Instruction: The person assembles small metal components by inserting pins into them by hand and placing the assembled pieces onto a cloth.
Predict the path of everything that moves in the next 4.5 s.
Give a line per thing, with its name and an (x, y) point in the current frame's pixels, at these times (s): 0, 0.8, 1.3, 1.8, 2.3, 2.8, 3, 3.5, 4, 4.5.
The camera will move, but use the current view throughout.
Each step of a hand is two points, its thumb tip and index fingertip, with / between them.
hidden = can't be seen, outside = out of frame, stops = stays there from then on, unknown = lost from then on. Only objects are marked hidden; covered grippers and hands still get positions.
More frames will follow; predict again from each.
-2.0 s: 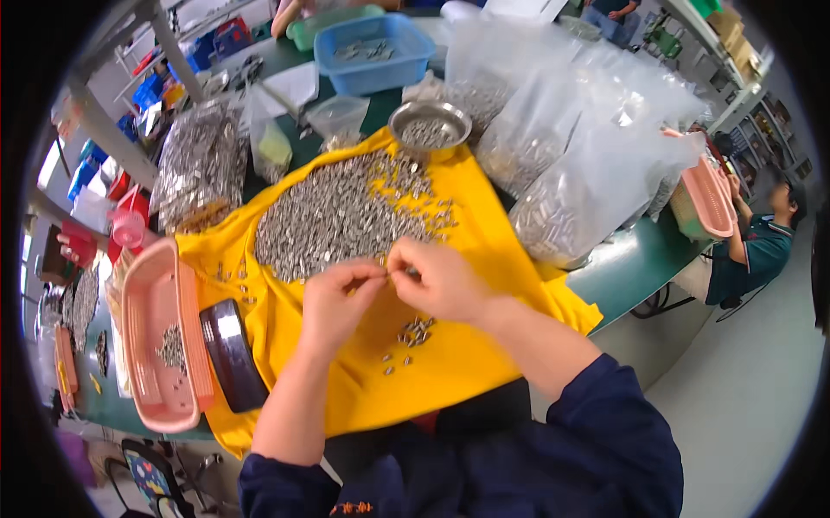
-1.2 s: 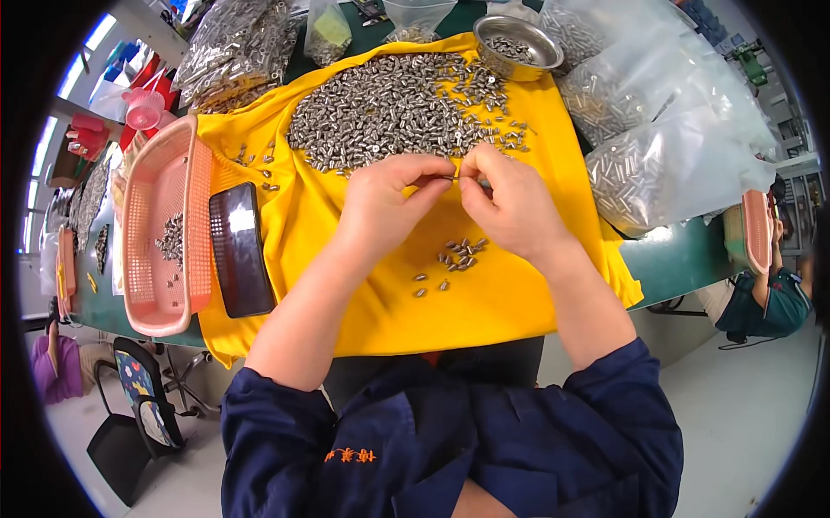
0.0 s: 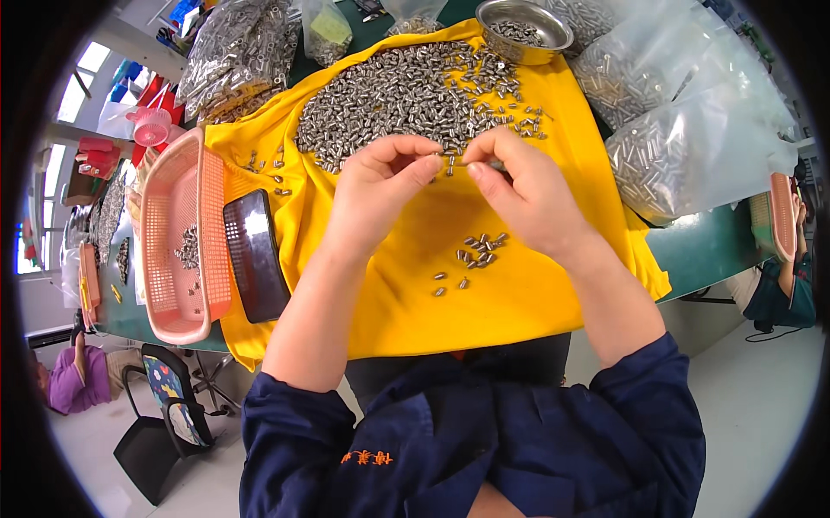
thin metal pin tool: (475, 163) (478, 171) (510, 124) (510, 139) (495, 147) (488, 154) (489, 156) (489, 156) (492, 159) (507, 150)
small bullet-shaped metal piece: (437, 157) (458, 171) hidden hidden hidden hidden hidden hidden hidden hidden
small bullet-shaped metal piece: hidden hidden hidden hidden (462, 158) (453, 154) (448, 152) (464, 156) (472, 166) (487, 159)
left hand: (431, 162)/(434, 152) (446, 176)/(448, 164) (449, 212)/(454, 199) (442, 176)/(440, 173) (451, 166)/(457, 158) (433, 149)/(445, 153) (432, 150)/(444, 156) (450, 160)/(458, 148) (463, 172)/(466, 161) (475, 167)/(478, 158)
right hand: (479, 169)/(479, 162) (474, 176)/(483, 173) (504, 126)/(501, 126) (499, 141)/(501, 138) (489, 149)/(489, 147) (482, 159)/(481, 157) (482, 161)/(481, 159) (484, 162)/(485, 161) (490, 163)/(489, 161) (504, 158)/(501, 154)

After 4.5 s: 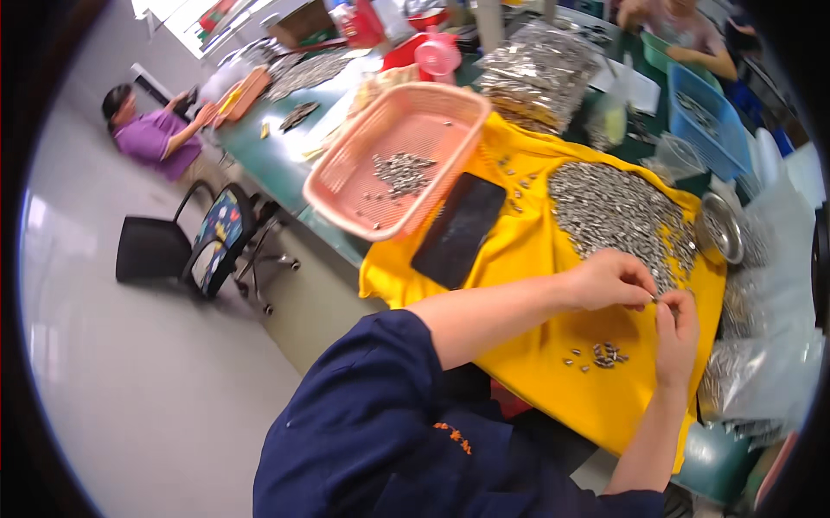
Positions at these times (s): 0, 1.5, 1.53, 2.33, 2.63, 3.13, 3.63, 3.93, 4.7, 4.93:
thin metal pin tool: (664, 302) (640, 292) (642, 293) (655, 305) (649, 306) (644, 302) (663, 303) (659, 305) stops
small bullet-shaped metal piece: (652, 299) (627, 285) (628, 285) (636, 292) (633, 294) (631, 292) (634, 279) (641, 289) (639, 296) (636, 285)
left hand: (643, 299)/(647, 294) (628, 291)/(631, 285) (625, 289)/(628, 283) (628, 291)/(633, 284) (624, 293)/(630, 287) (626, 296)/(635, 288) (623, 275)/(628, 270) (633, 282)/(641, 279) (633, 292)/(640, 286) (628, 275)/(635, 271)
right hand: (660, 305)/(660, 302) (646, 298)/(649, 296) (643, 298)/(648, 296) (647, 304)/(652, 301) (643, 306)/(649, 305) (641, 305)/(647, 304) (660, 302)/(664, 301) (653, 303)/(656, 301) stops

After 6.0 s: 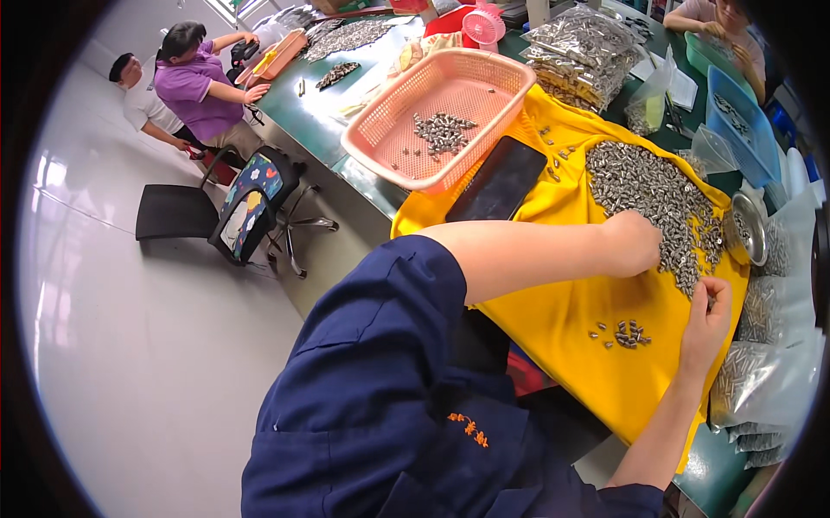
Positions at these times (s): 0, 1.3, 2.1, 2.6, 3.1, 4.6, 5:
thin metal pin tool: hidden hidden hidden (688, 295) (687, 294) (688, 294) (720, 310)
left hand: (637, 263)/(636, 262) (673, 255)/(678, 254) (677, 269)/(680, 265) (664, 274)/(671, 271) (663, 274)/(670, 270) (664, 262)/(667, 256) (711, 251)/(709, 236)
right hand: (701, 286)/(701, 283) (698, 289)/(699, 287) (696, 299)/(694, 296) (682, 293)/(683, 289) (680, 292)/(684, 288) (690, 290)/(695, 290) (714, 301)/(719, 300)

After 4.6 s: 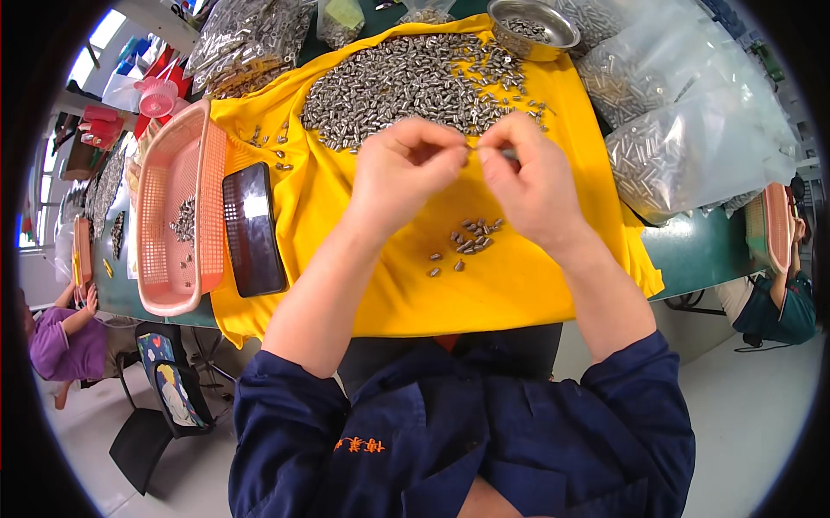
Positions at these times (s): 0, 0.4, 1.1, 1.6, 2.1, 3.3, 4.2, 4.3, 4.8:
thin metal pin tool: (494, 150) (548, 136) hidden hidden hidden (495, 154) (501, 142) (500, 143) (505, 149)
small bullet-shaped metal piece: hidden hidden hidden hidden hidden (475, 153) (461, 137) (462, 139) (474, 149)
left hand: (441, 143)/(439, 133) (491, 81)/(480, 68) (435, 166)/(430, 164) (431, 158)/(436, 155) (435, 143)/(441, 137) (463, 157)/(466, 144) (446, 144)/(455, 129) (447, 143)/(457, 130) (459, 150)/(468, 138)
right hand: (493, 145)/(499, 139) (529, 134)/(536, 128) (555, 114)/(553, 109) (543, 105)/(541, 100) (536, 106)/(534, 100) (488, 159)/(491, 155) (491, 147)/(495, 142) stops

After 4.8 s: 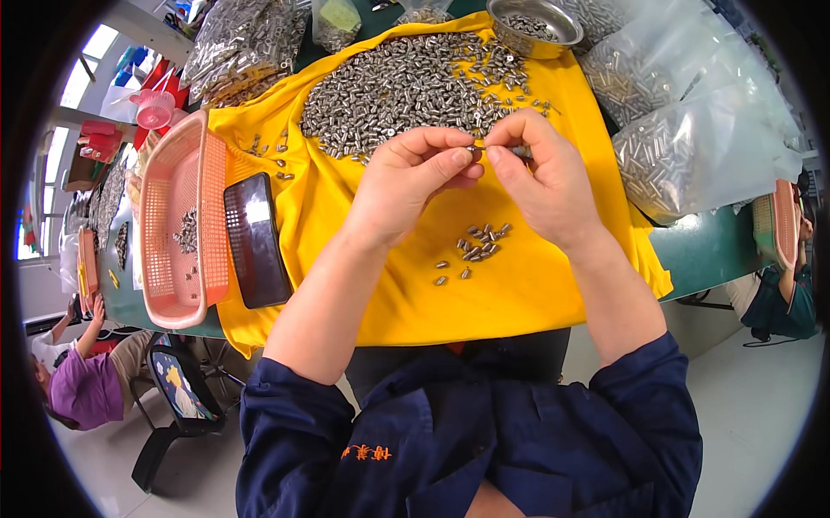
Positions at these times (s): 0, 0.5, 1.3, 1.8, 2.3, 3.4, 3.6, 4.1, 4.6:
thin metal pin tool: (504, 150) (525, 147) (521, 136) (512, 142) (515, 140) (517, 131) hidden hidden hidden
small bullet-shaped metal piece: (473, 152) (497, 150) (490, 145) (484, 147) (486, 145) (487, 138) hidden hidden hidden
left hand: (458, 153)/(466, 140) (481, 156)/(485, 150) (480, 151)/(481, 142) (474, 155)/(476, 146) (477, 155)/(480, 145) (477, 150)/(479, 141) (465, 140)/(466, 132) (454, 233)/(457, 227) (456, 215)/(459, 203)
right hand: (495, 153)/(497, 148) (510, 151)/(510, 148) (516, 139)/(513, 133) (508, 144)/(504, 138) (511, 142)/(508, 134) (518, 137)/(515, 136) (526, 125)/(522, 124) (522, 128)/(518, 122) (523, 94)/(519, 90)

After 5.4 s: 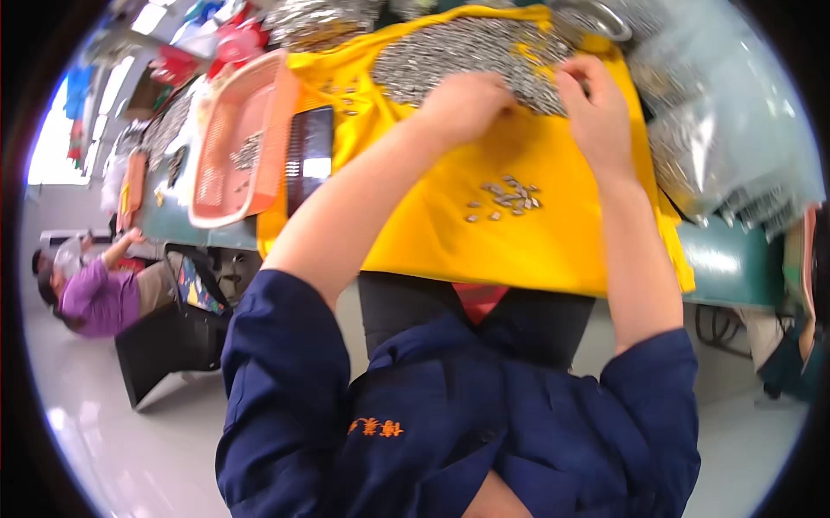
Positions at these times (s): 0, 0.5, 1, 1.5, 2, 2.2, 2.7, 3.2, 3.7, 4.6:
left hand: (499, 112)/(507, 110) (516, 107)/(515, 105) (523, 113)/(524, 104) (523, 121)/(521, 111) (524, 125)/(524, 115) (525, 122)/(525, 111) (522, 118)/(520, 109) (525, 119)/(520, 110) (525, 119)/(522, 111) (524, 122)/(526, 112)
right hand: (559, 76)/(559, 74) (568, 90)/(568, 88) (557, 114)/(553, 112) (552, 113)/(552, 111) (549, 115)/(549, 111) (550, 112)/(550, 109) (548, 111)/(548, 105) (547, 110)/(547, 107) (550, 111)/(550, 110) (552, 117)/(552, 115)

